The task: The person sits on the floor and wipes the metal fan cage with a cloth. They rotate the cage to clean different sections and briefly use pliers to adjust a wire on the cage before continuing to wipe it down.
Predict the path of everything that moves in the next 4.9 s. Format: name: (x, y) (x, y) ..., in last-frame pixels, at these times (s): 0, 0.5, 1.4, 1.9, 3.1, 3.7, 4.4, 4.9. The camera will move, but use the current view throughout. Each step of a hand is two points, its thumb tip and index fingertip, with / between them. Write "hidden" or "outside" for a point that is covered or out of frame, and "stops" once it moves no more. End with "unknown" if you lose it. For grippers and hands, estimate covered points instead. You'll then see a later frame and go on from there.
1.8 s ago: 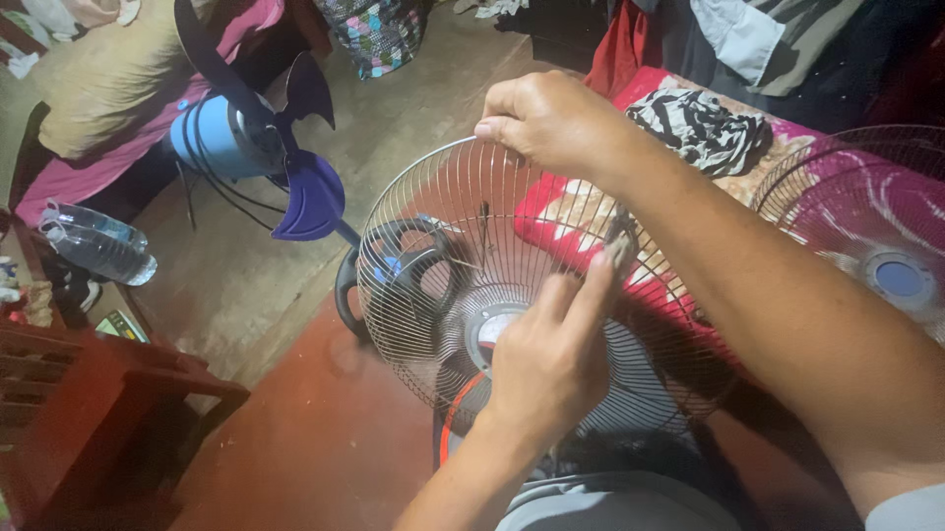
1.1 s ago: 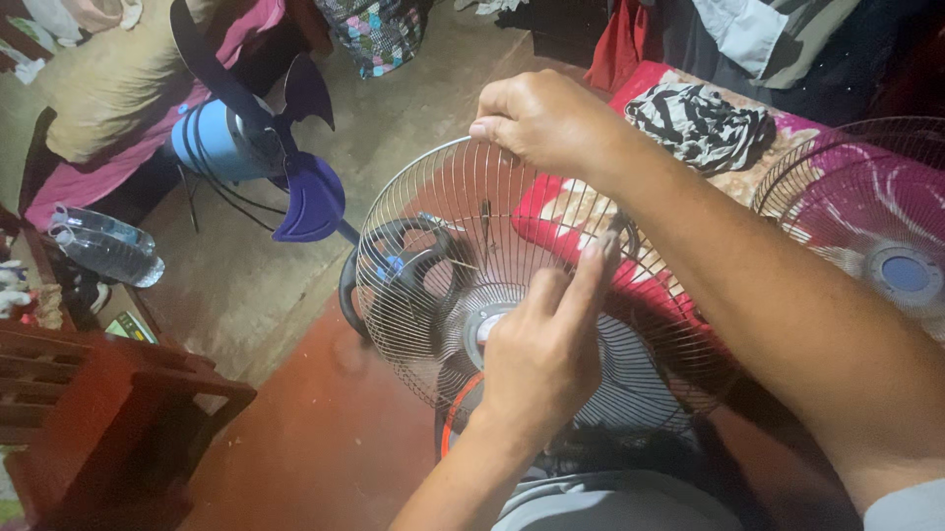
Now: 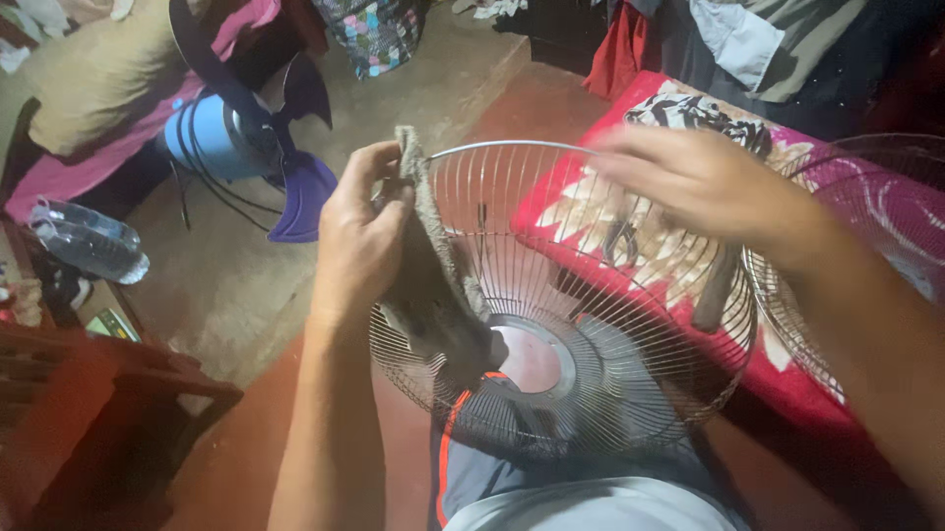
wire fan cage with open center ring: (560, 298) (549, 284) (520, 278) (524, 280) (528, 284) stops
gray cleaning cloth: (436, 280) (400, 288) (478, 195) (477, 216) (500, 274) (499, 236) (510, 260) (537, 188)
left hand: (407, 186)/(401, 148) (364, 212)/(357, 173) (478, 265)/(461, 200) (478, 280)/(463, 213) (493, 335)/(485, 260) (498, 299)/(487, 225) (505, 318)/(499, 250) (525, 258)/(526, 186)
right hand: (616, 168)/(597, 161) (673, 152)/(679, 201) (542, 123)/(559, 138) (551, 127)/(562, 135) (548, 131)/(568, 146) (549, 130)/(571, 148) (552, 132)/(566, 148) (546, 134)/(559, 147)

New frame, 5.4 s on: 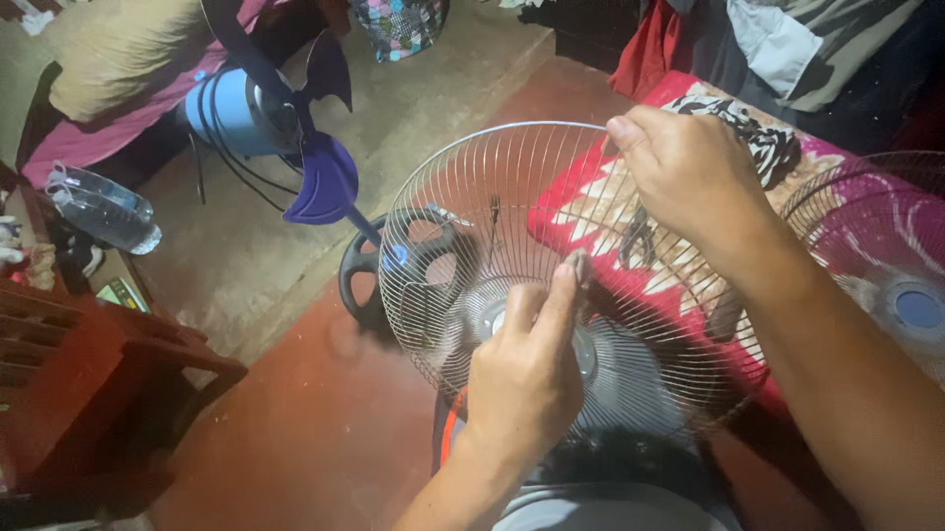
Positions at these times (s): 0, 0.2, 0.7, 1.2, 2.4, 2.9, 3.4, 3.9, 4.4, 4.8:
gray cleaning cloth: (580, 271) (595, 247) (592, 264) (613, 245) (584, 334) (565, 314) (605, 288) (587, 299) (549, 328) (536, 256)
left hand: (558, 327)/(570, 257) (578, 301)/(587, 238) (574, 314)/(584, 248) (584, 304)/(605, 232) (593, 249)/(578, 202) (541, 249)/(553, 222) (600, 288)/(603, 243) (567, 329)/(582, 264) (532, 273)/(526, 229) (535, 277)/(526, 217)
right hand: (612, 119)/(621, 136) (616, 119)/(623, 141) (620, 118)/(630, 142) (623, 119)/(631, 137) (613, 211)/(609, 205) (611, 191)/(609, 174) (627, 139)/(614, 121) (625, 130)/(613, 115) (553, 108)/(549, 105) (509, 119)/(514, 119)

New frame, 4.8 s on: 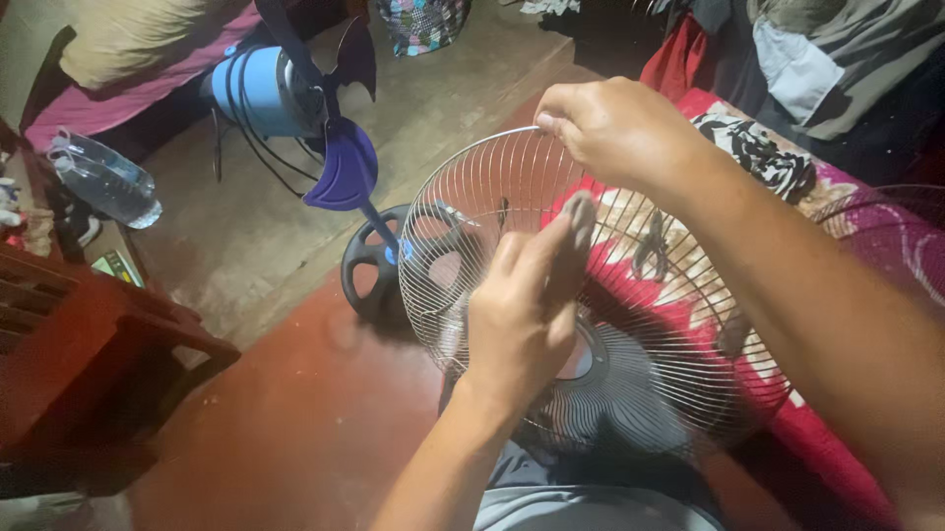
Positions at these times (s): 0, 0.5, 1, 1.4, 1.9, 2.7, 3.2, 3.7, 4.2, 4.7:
wire fan cage with open center ring: (595, 291) (594, 295) (601, 293) (599, 294) (598, 295) (604, 297) (610, 299) (611, 299) (616, 297) (624, 298)
gray cleaning cloth: (571, 258) (556, 302) (569, 300) (621, 225) (637, 229) (647, 245) (618, 284) (614, 281) (669, 246) (650, 264)
left hand: (566, 279)/(566, 219) (551, 329)/(546, 255) (553, 335)/(565, 259) (596, 289)/(610, 228) (607, 285)/(624, 230) (612, 309)/(635, 245) (594, 342)/(613, 276) (609, 293)/(612, 239) (649, 278)/(655, 239) (617, 314)/(639, 265)
right hand: (544, 122)/(547, 123) (551, 126)/(553, 127) (563, 120)/(564, 124) (559, 124)/(557, 129) (562, 126)/(557, 135) (568, 123)/(557, 131) (571, 124)/(559, 131) (580, 134)/(563, 136) (631, 137)/(602, 138) (626, 137)/(603, 138)

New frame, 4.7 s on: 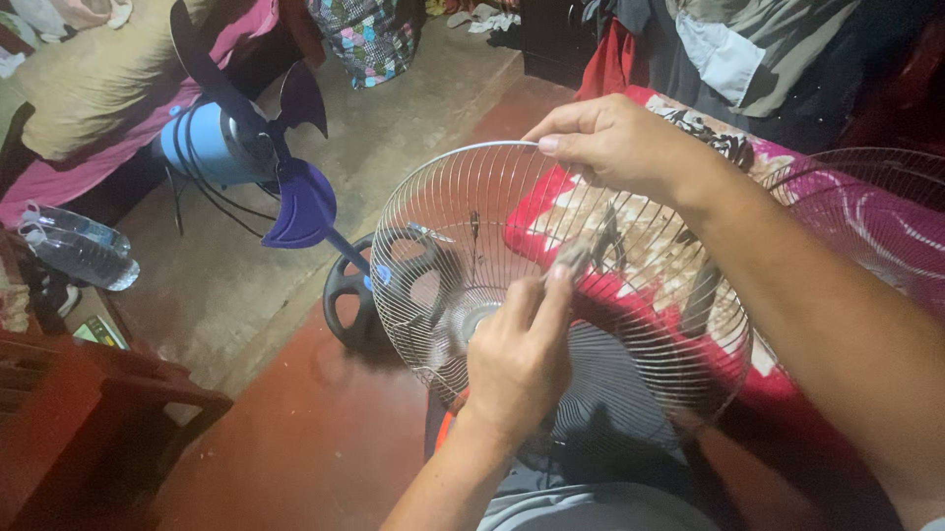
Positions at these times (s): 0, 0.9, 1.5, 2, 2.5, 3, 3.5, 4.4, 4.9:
wire fan cage with open center ring: (563, 299) (549, 292) (542, 296) (553, 294) (550, 292) (549, 290) (561, 296) (536, 297) (546, 295)
gray cleaning cloth: (573, 265) (496, 361) (465, 275) (502, 248) (510, 239) (503, 259) (504, 351) (397, 273) (402, 236)
left hand: (552, 316)/(560, 268) (500, 351)/(499, 311) (479, 212)/(462, 182) (482, 262)/(468, 245) (553, 250)/(541, 225) (534, 267)/(522, 243) (490, 337)/(493, 317) (404, 206)/(399, 185) (376, 165)/(372, 171)
right hand: (538, 149)/(521, 152) (552, 143)/(539, 136) (534, 206)/(515, 189) (545, 187)/(535, 177) (541, 142)/(527, 135) (541, 145)/(524, 138) (561, 140)/(545, 135) (521, 137)/(499, 135) (547, 147)/(530, 146)

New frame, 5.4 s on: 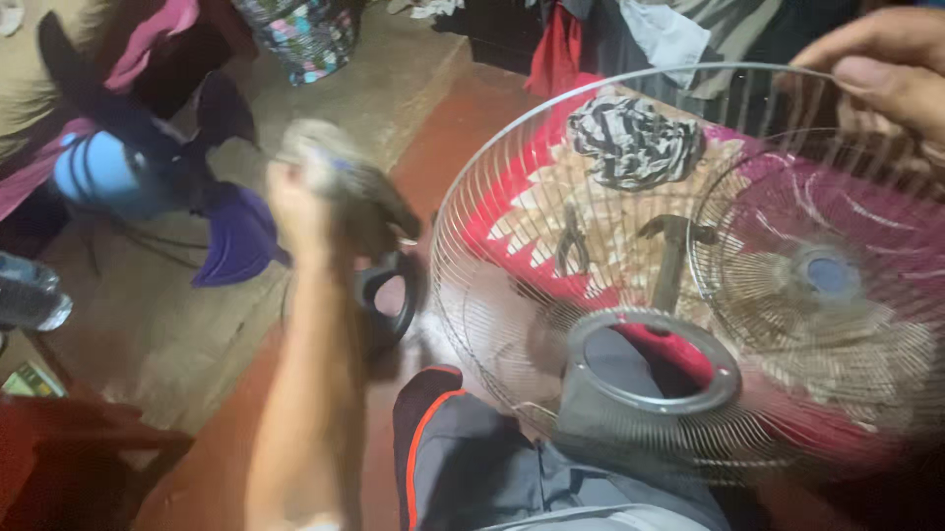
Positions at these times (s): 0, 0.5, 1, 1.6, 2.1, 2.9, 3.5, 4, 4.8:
wire fan cage with open center ring: (687, 280) (739, 322) (748, 316) (744, 293) (691, 263) (467, 308) (459, 304) (447, 306) (448, 316)
gray cleaning cloth: (351, 184) (555, 217) (519, 211) stops
black and orange pliers: (571, 242) hidden hidden (543, 295) (391, 289) (417, 474) (457, 493) (337, 435) (287, 343)
left hand: (315, 146)/(314, 147) (532, 202)/(518, 193) (575, 265)/(566, 249) (546, 283)/(554, 285) (392, 301)/(382, 288) (410, 461)/(427, 437) (488, 491)/(494, 454) (428, 470)/(433, 395) (407, 273)/(446, 293)
right hand: (838, 63)/(790, 69) outside/(904, 152) (938, 146)/(880, 165) outside/(918, 121) (784, 104)/(735, 98) (412, 161)/(437, 174) (427, 154)/(458, 169) (413, 170)/(428, 151) (429, 162)/(423, 163)

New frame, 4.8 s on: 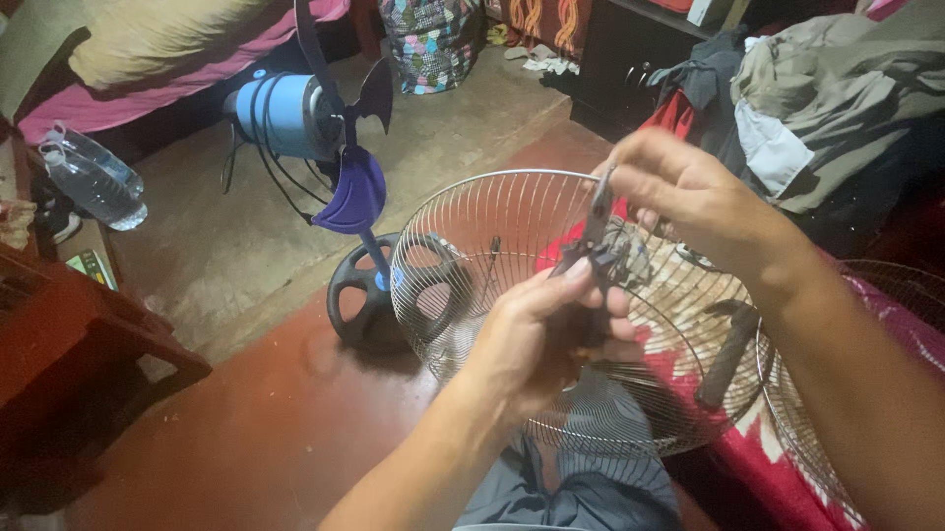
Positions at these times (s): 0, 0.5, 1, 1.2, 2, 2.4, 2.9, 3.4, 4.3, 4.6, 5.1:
wire fan cage with open center ring: (583, 311) (572, 306) (570, 305) (570, 306) (577, 311) (578, 306) (577, 308) (574, 310) (718, 171) (771, 167) (851, 182)
black and orange pliers: (589, 265) (551, 332) (558, 328) (556, 325) (565, 316) (566, 308) (567, 321) (563, 315) (594, 377) (618, 340) (634, 318)
left hand: (582, 261)/(607, 287) (540, 347)/(564, 373) (546, 346)/(572, 369) (554, 345)/(569, 363) (580, 331)/(578, 350) (582, 324)/(581, 341) (564, 336)/(579, 358) (572, 333)/(566, 355) (588, 400)/(592, 403) (628, 354)/(614, 353) (605, 265)/(600, 257)
right hand: (621, 180)/(603, 181) (606, 181)/(607, 191) (610, 184)/(609, 195) (609, 189)/(606, 190) (608, 189)/(606, 189) (609, 183)/(604, 183) (618, 185)/(615, 180) (615, 186)/(611, 187) (864, 69)/(834, 84) outside/(918, 76) outside

